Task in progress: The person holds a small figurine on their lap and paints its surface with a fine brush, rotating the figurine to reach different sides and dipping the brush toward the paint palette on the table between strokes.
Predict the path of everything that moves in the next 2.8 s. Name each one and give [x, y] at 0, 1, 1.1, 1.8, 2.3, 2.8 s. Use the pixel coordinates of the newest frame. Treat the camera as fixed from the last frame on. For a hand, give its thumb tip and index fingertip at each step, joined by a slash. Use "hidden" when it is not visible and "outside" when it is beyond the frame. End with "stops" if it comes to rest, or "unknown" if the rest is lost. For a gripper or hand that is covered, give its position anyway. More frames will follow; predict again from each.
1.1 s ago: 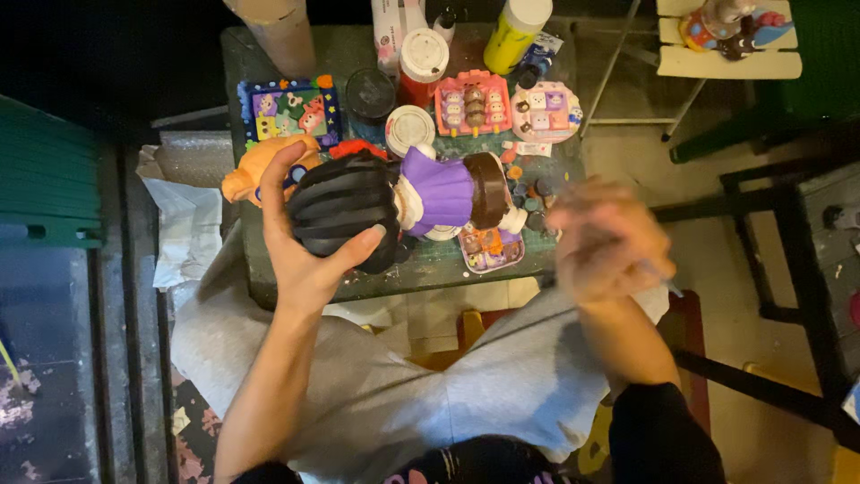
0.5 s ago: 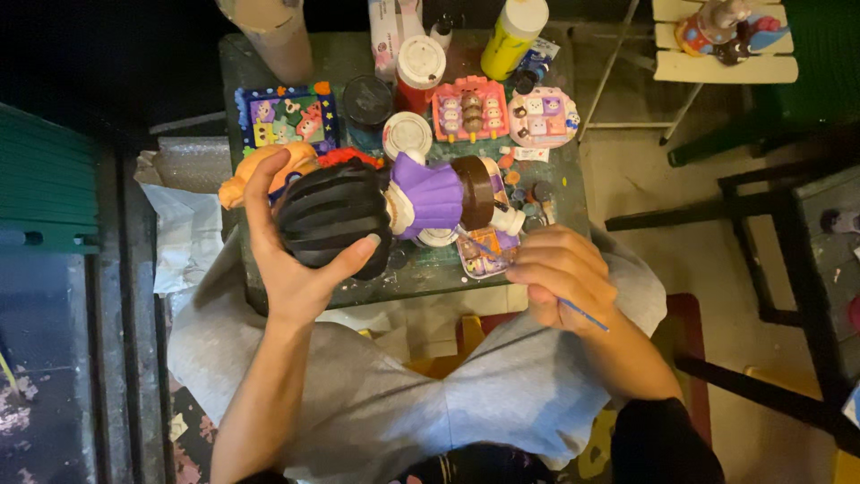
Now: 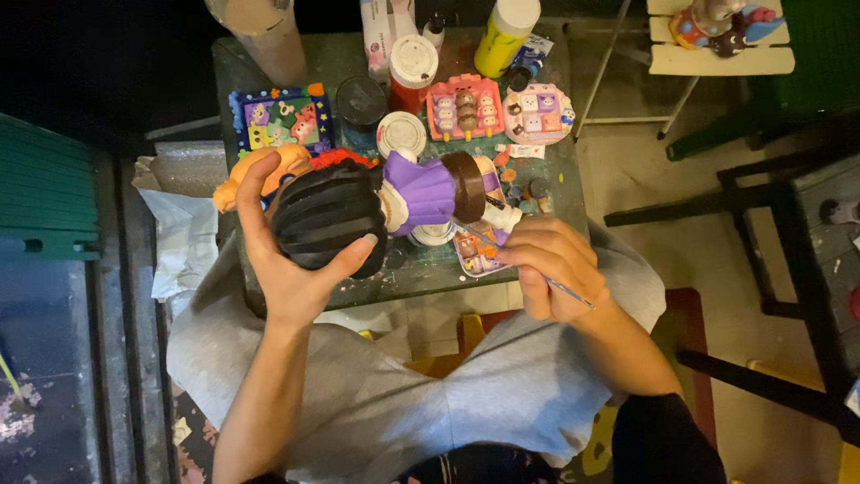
black-haired figurine in purple outfit: [379, 208] [383, 211] [381, 211] [393, 223] [392, 224] [396, 233]
thin blue paintbrush: [521, 263] [507, 258] [503, 265] [515, 265] [540, 266] [561, 233]
left hand: [373, 244]/[279, 162] [377, 250]/[277, 167] [377, 251]/[275, 169] [395, 275]/[291, 189] [393, 276]/[297, 214] [395, 294]/[300, 235]
right hand: [522, 257]/[510, 251] [509, 255]/[500, 248] [506, 260]/[495, 258] [516, 261]/[509, 253] [543, 270]/[531, 261] [585, 228]/[564, 226]

